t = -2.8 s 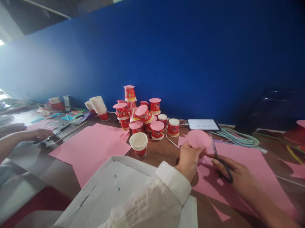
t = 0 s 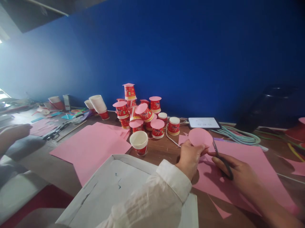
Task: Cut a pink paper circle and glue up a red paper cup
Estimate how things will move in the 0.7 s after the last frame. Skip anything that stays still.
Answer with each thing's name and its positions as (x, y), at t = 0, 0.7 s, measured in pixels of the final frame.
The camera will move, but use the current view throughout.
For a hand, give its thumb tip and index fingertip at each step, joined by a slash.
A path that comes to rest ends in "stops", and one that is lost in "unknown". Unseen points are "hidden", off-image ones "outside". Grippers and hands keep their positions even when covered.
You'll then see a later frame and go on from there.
pink paper circle: (200, 138) (193, 128)
left hand: (209, 144)/(203, 141) (191, 132)/(188, 135)

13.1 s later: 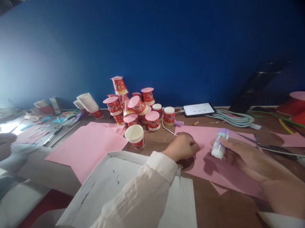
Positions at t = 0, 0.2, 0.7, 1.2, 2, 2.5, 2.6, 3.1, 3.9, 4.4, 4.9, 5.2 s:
pink paper circle: (202, 149) (202, 149) (203, 154) (211, 165) (212, 165) (215, 164) (211, 158) (203, 152) (198, 157) (198, 157) (201, 157) (198, 159)
purple glue stick: (220, 144) (221, 144) (223, 143) (225, 142) (228, 142) (229, 142) (230, 141) (220, 145) (208, 149) (210, 155) (221, 144) (208, 148)
left hand: (203, 147)/(191, 151) (202, 149)/(194, 152) (209, 162)/(201, 153) (207, 160)/(203, 157) (213, 164)/(203, 152) (208, 153)/(202, 155) (205, 151)/(201, 156) (200, 150)/(197, 152) stops
right hand: (218, 138)/(214, 145) (218, 139)/(214, 147) (221, 139)/(217, 144) (223, 138)/(221, 141) (228, 137)/(221, 138) stops

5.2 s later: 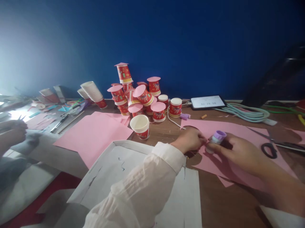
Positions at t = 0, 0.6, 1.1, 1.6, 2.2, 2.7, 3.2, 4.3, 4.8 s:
purple glue stick: (215, 141) (233, 134) (215, 143) (214, 141) (226, 141) hidden hidden (214, 143) (213, 141)
right hand: (207, 142)/(210, 142) (222, 133)/(226, 140) (208, 146)/(208, 142) (206, 144)/(208, 143) (218, 143)/(220, 145) unknown

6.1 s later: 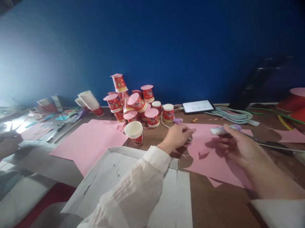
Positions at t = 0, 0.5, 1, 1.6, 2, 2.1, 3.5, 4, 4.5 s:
pink paper circle: (197, 149) (197, 149) (197, 149) (197, 149) (197, 149) (197, 149) (197, 149) (199, 149) (213, 126)
purple glue stick: (225, 130) (224, 129) (225, 127) (219, 129) (219, 129) (219, 129) hidden (224, 116) (224, 116)
purple glue stick cap: (178, 120) (186, 125) (196, 131) (200, 131) (201, 131) (202, 131) hidden (213, 113) (213, 113)
left hand: (196, 129)/(192, 135) (180, 119)/(179, 120) (195, 134)/(195, 131) (199, 134)/(199, 131) (200, 134)/(199, 131) (201, 134)/(200, 130) (189, 138)/(190, 141) (193, 147)/(191, 145) (200, 117)/(197, 125)
right hand: (219, 124)/(221, 131) (218, 124)/(219, 131) (214, 126)/(212, 126) (210, 128)/(211, 132) stops

